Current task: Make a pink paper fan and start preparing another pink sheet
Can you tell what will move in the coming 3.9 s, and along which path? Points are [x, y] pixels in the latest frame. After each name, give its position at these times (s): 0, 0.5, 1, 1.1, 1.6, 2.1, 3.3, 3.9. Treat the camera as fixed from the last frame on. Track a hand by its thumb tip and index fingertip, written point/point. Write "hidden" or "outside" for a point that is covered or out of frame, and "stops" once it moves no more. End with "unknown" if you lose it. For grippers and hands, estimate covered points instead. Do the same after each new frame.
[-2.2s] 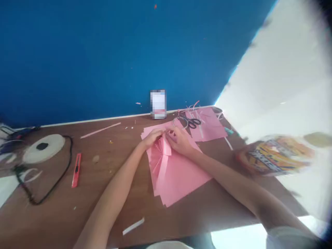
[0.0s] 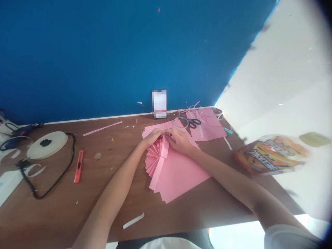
pleated pink paper fan: [157, 158] [157, 158] [158, 157] [159, 157] [159, 157] [159, 156] [159, 156] [160, 151]

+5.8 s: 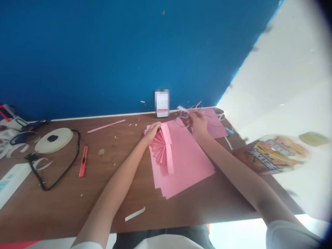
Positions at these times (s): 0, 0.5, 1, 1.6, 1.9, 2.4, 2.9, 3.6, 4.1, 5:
pleated pink paper fan: [163, 147] [164, 144] [165, 143] [164, 143] [163, 143] [164, 142] [165, 142] [173, 123] [170, 113] [173, 119]
right hand: [191, 112]/[193, 113] [186, 122]/[185, 120] [174, 132]/[171, 132] [173, 133]/[172, 129] [172, 136]/[168, 132] [170, 136]/[168, 137] [167, 135]/[171, 138] [175, 127]/[179, 131] [177, 122]/[178, 123] [182, 125]/[181, 127]

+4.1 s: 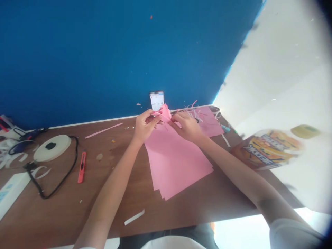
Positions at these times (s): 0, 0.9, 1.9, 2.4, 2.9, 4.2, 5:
pleated pink paper fan: [164, 114] [168, 120] [169, 126] [171, 124] [171, 123] [172, 123] [168, 124]
left hand: [162, 117]/[159, 117] [161, 126]/[157, 122] [164, 131]/[166, 130] [165, 132]/[168, 131] [161, 132]/[167, 131] [165, 131]/[166, 132] [162, 131]/[161, 131]
right hand: [172, 122]/[173, 123] [177, 126]/[176, 127] [175, 128]/[173, 129] [174, 131]/[171, 130] [174, 131]/[172, 130] [173, 132]/[172, 132] [175, 129]/[172, 127]

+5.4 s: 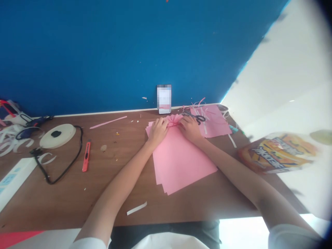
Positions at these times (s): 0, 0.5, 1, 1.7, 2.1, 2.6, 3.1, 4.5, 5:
left hand: [168, 127]/[167, 126] [170, 128]/[167, 126] [167, 127]/[166, 127] [168, 127]/[168, 126] [170, 127]/[168, 127] [163, 125]/[167, 126] [166, 125]/[166, 124] [168, 126]/[164, 122] [163, 125]/[162, 122]
right hand: [180, 125]/[178, 123] [181, 124]/[180, 123] [181, 123]/[181, 122] [183, 122]/[183, 118] [181, 124]/[180, 123] [181, 123]/[180, 122] [182, 124]/[181, 122] stops

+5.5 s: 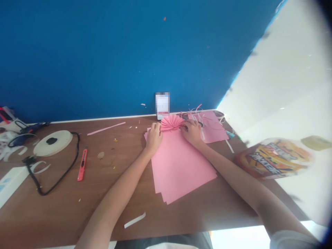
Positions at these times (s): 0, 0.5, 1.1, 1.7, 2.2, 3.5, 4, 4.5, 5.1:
pleated pink paper fan: [172, 123] [172, 124] [172, 124] [171, 124] [170, 123] [173, 116] [174, 119] stops
left hand: [160, 132]/[162, 129] [163, 131]/[160, 126] [162, 130]/[159, 127] [160, 130]/[159, 127] [159, 130]/[159, 126] [161, 129]/[160, 123] [162, 127]/[159, 128] [162, 126]/[158, 119] [162, 126]/[160, 121]
right hand: [182, 127]/[182, 126] [185, 126]/[186, 120] [186, 128]/[187, 122] [187, 127]/[184, 124] [181, 129]/[184, 125] [185, 124]/[189, 123] [183, 124]/[189, 122] [183, 123]/[187, 115] [180, 126]/[179, 122]

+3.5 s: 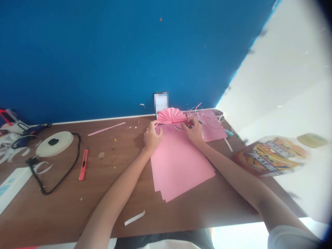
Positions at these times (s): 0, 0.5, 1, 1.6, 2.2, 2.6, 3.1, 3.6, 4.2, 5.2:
left hand: [160, 129]/[158, 123] [161, 127]/[158, 127] [160, 126]/[157, 119] [160, 125]/[159, 121] [166, 127]/[165, 124] [167, 126]/[165, 124] [170, 130]/[168, 127] [169, 132]/[167, 128] [171, 129]/[171, 129] [176, 132]/[174, 127]
right hand: [183, 123]/[187, 123] [182, 124]/[188, 122] [182, 122]/[185, 114] [178, 126]/[177, 122] [178, 122]/[177, 122] [178, 122]/[177, 120] [175, 128]/[176, 119] [177, 131]/[174, 127] [180, 127]/[177, 126] [179, 127]/[178, 128]

